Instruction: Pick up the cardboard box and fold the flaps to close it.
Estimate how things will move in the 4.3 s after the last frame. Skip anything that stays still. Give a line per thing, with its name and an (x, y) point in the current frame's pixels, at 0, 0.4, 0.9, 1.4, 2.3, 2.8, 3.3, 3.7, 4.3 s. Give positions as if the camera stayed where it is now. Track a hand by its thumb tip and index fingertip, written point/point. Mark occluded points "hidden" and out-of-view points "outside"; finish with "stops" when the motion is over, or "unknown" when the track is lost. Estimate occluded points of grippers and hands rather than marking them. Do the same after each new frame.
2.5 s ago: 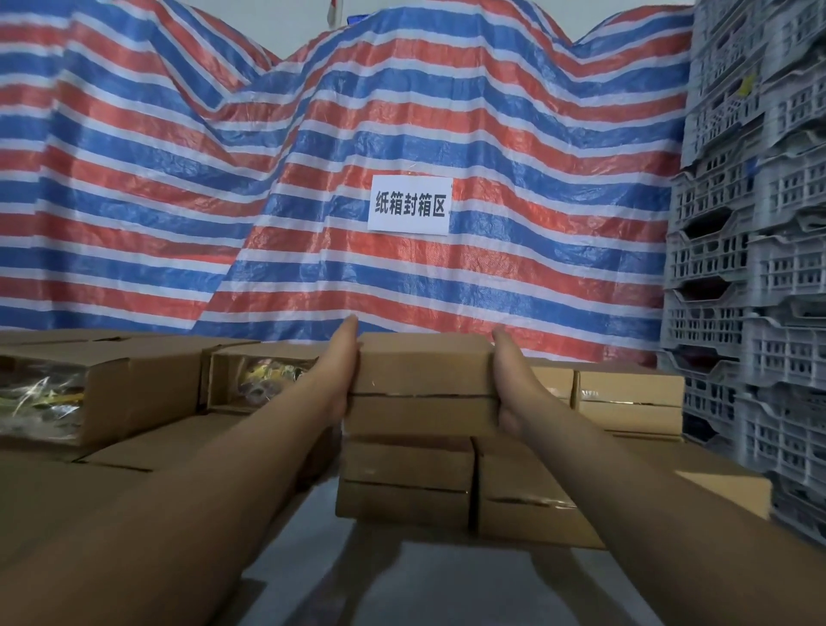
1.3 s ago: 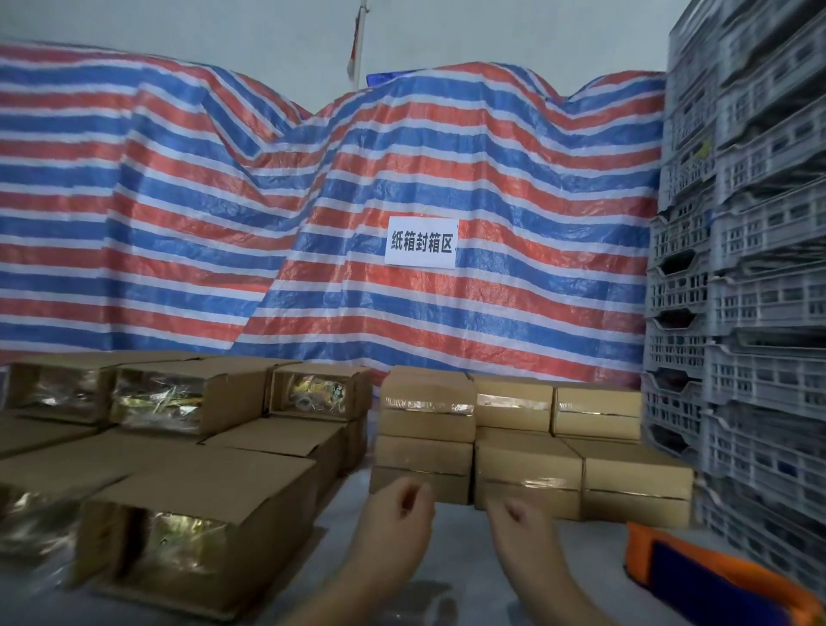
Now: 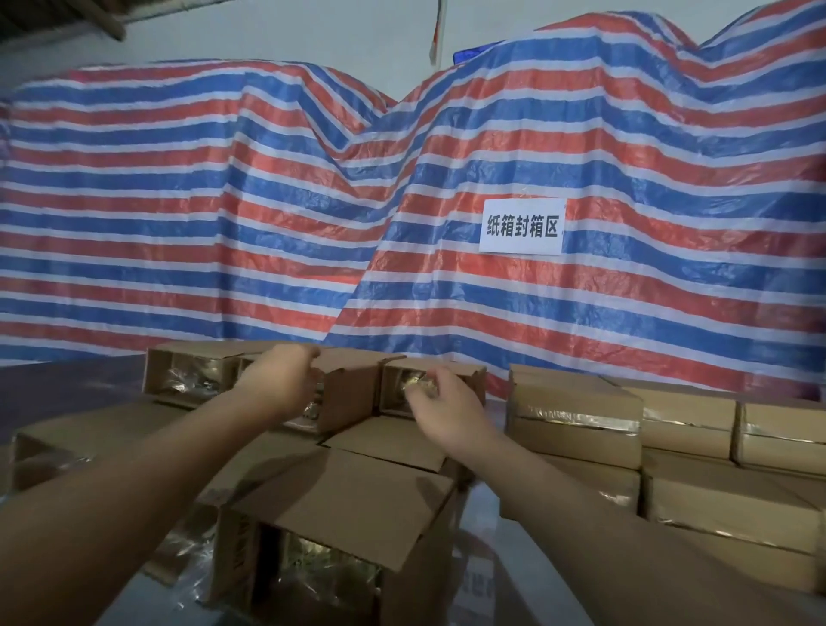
brown cardboard box with bagged parts: (316, 387) (316, 387) (303, 392) (339, 362) outside outside outside outside outside
left hand: (312, 368)/(318, 354) (276, 376)/(291, 323) (258, 366)/(280, 359) (320, 302)/(318, 315) (634, 481)/(619, 487) outside/(806, 529) (796, 535)/(772, 561) (660, 539)/(644, 529) (675, 527)/(684, 529)
right hand: (406, 379)/(405, 376) (334, 368)/(375, 336) (317, 373)/(332, 360) (390, 322)/(383, 321) (756, 522)/(752, 541) (769, 517)/(761, 555) (761, 516)/(750, 540) (804, 620)/(723, 567) (716, 585)/(675, 571)

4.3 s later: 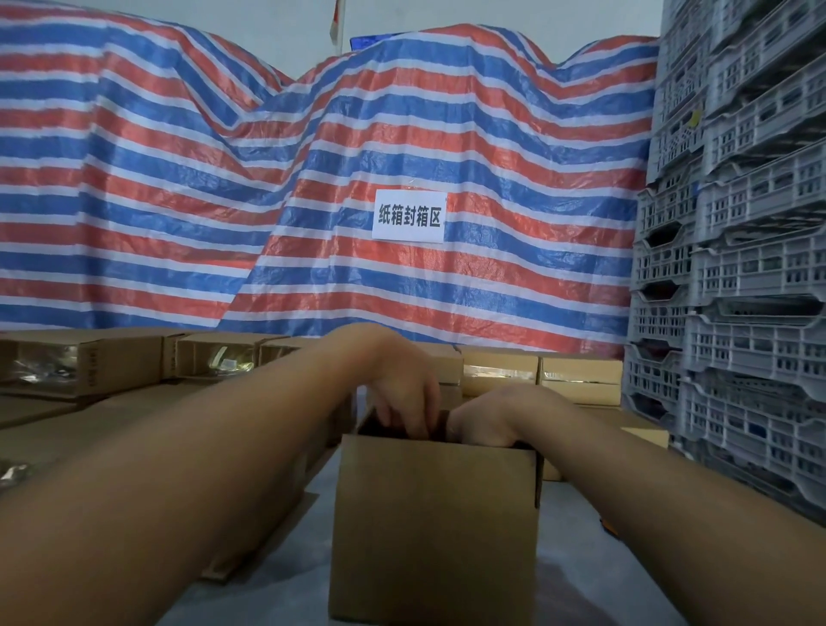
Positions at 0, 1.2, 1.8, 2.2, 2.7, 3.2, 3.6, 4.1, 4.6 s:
brown cardboard box with bagged parts: (435, 521) (443, 511) (465, 496) (459, 496) stops
left hand: (421, 430)/(432, 433) (350, 418)/(400, 447) (391, 427)/(422, 441) (405, 448)/(393, 421) (359, 412)/(419, 435) (367, 412)/(411, 434) (393, 419)/(419, 431) (383, 416)/(416, 435) (406, 425)/(417, 434)
right hand: (449, 466)/(437, 464) (547, 420)/(487, 437) (546, 432)/(504, 461) (552, 434)/(504, 460) (551, 433)/(504, 458) (544, 416)/(495, 440) (540, 421)/(491, 450) (515, 444)/(501, 443) (511, 435)/(494, 434)

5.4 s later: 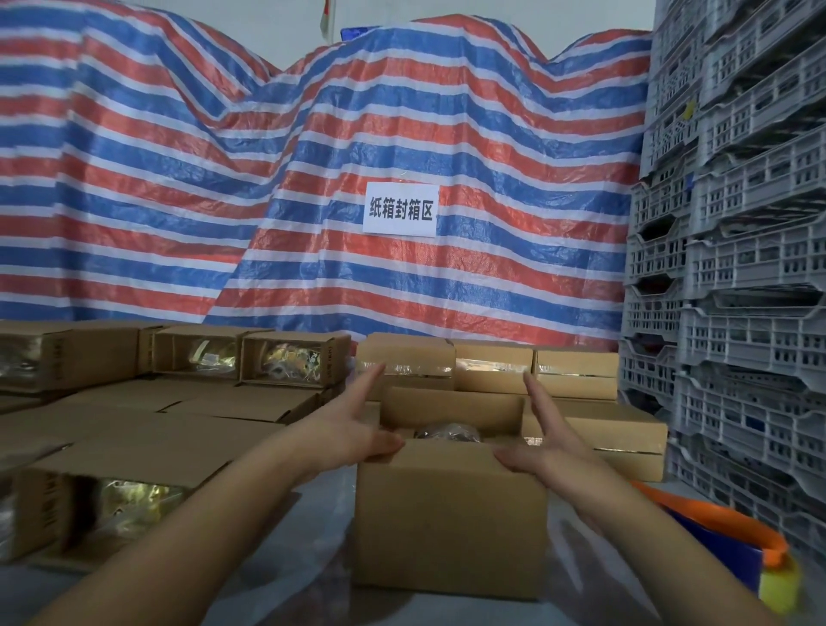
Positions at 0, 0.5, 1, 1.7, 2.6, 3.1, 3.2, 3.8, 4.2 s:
brown cardboard box with bagged parts: (450, 503) (449, 509) (449, 512) (449, 515) (446, 520) (459, 515) (472, 521) stops
blue and orange tape dispenser: (720, 545) (720, 545) (720, 545) (720, 545) (720, 545) (687, 543) (684, 542) (659, 490) (560, 363)
left hand: (403, 443)/(388, 355) (402, 429)/(407, 374) (464, 440)/(480, 437) (467, 449)/(466, 422) (481, 456)/(471, 433) (493, 465)/(483, 431) (508, 470)/(497, 434) (518, 474)/(505, 435) (513, 466)/(500, 472)
right hand: (486, 449)/(519, 365) (492, 444)/(474, 405) (494, 447)/(463, 421) (492, 446)/(455, 437) (491, 448)/(462, 445) (624, 439)/(651, 467) (625, 468)/(671, 490) (627, 455)/(671, 502) (562, 303)/(537, 335)

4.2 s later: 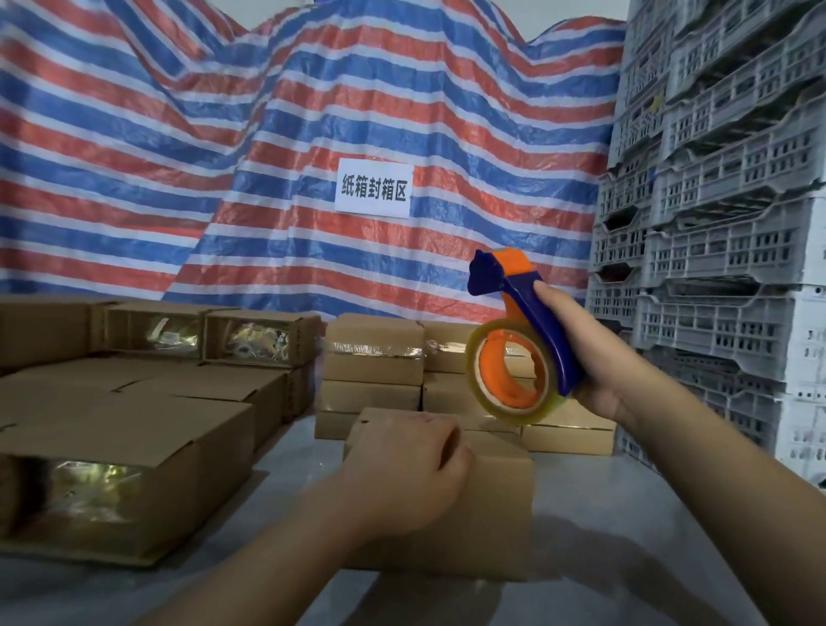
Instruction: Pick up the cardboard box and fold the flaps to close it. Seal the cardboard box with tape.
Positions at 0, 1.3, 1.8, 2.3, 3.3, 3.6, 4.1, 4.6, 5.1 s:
blue and orange tape dispenser: (523, 342) (485, 367) (471, 369) (507, 373) (456, 384) (455, 386) (458, 386) stops
left hand: (476, 441)/(464, 447) (379, 344)/(422, 367) (409, 348)/(410, 351) (397, 378)/(403, 371) (328, 397)/(328, 419) (329, 389)/(337, 403) (340, 385)/(340, 390) (339, 400)/(336, 406) (319, 375)/(321, 399)
right hand: (528, 286)/(503, 317) (479, 305)/(472, 325) (459, 310)/(451, 340) (470, 321)/(477, 352) (405, 340)/(434, 367) (409, 343)/(430, 364) (415, 341)/(431, 362) stops

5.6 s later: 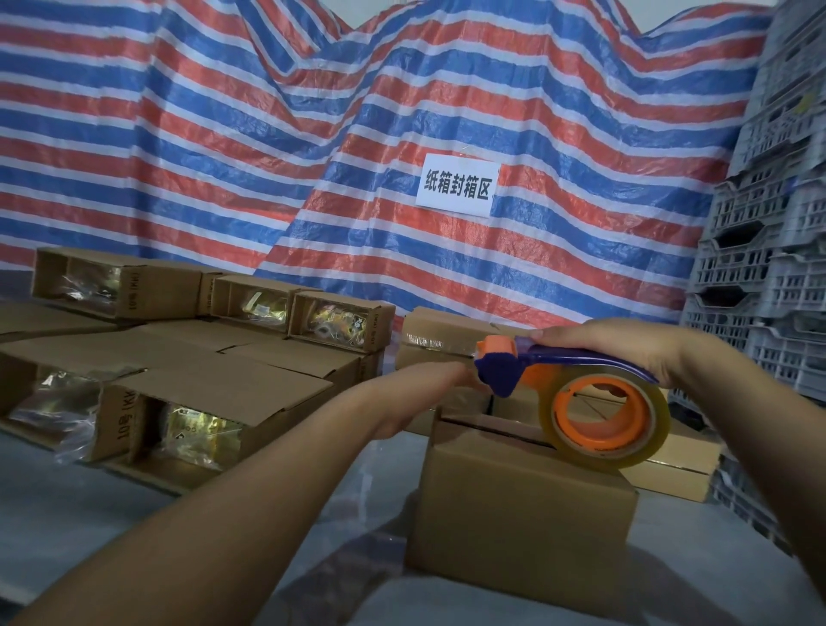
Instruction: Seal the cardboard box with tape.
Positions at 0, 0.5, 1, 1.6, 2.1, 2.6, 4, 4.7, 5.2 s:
blue and orange tape dispenser: (583, 398) (576, 402) (555, 403) (541, 413) (542, 407) (550, 408) (748, 447) (772, 485) outside
left hand: (494, 371)/(496, 376) (447, 390)/(459, 395) (423, 410)/(429, 408) (428, 441)/(432, 439) (398, 422)/(402, 437) (473, 423)/(478, 410) (534, 479)/(508, 417) (621, 512)/(575, 438) (623, 513)/(615, 437)
right hand: (530, 336)/(530, 364) (519, 338)/(519, 364) (498, 348)/(510, 372) (484, 357)/(502, 383) (484, 358)/(504, 379) (481, 359)/(504, 380) (631, 389)/(633, 415) (643, 410)/(645, 444) (722, 429)/(734, 466)

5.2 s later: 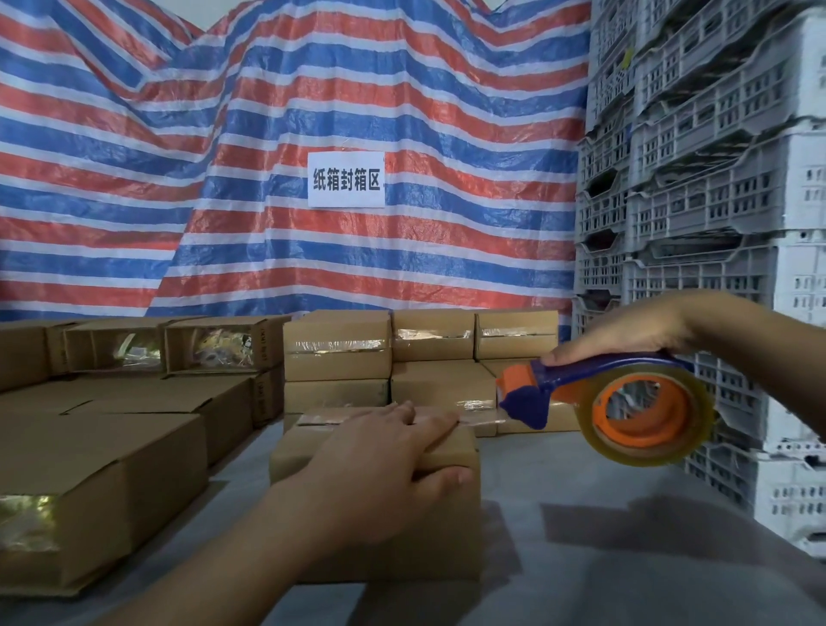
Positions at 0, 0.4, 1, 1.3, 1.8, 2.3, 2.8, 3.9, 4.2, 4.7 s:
brown cardboard box with bagged parts: (378, 497) (378, 497) (378, 496) (380, 495) (381, 496) (383, 494) (376, 493) (389, 513) (426, 419) (463, 314)
blue and orange tape dispenser: (619, 404) (594, 414) (569, 442) (552, 478) (579, 490) stops
left hand: (468, 468)/(465, 396) (466, 466)/(463, 401) (469, 465)/(466, 399) (466, 467)/(463, 401) (467, 463)/(453, 415) (340, 413)/(332, 369) (304, 408)/(314, 411) (282, 432)/(327, 469) (306, 342)/(348, 365) (452, 289)/(442, 290)
right hand: (546, 364)/(573, 394) (507, 398)/(566, 398) (540, 419)/(604, 439) (534, 462)/(571, 477) (419, 373)/(416, 374) (448, 391)/(449, 388) (423, 411)/(458, 396) (472, 445)/(448, 471) (507, 363)/(467, 387) (522, 265)/(499, 284)

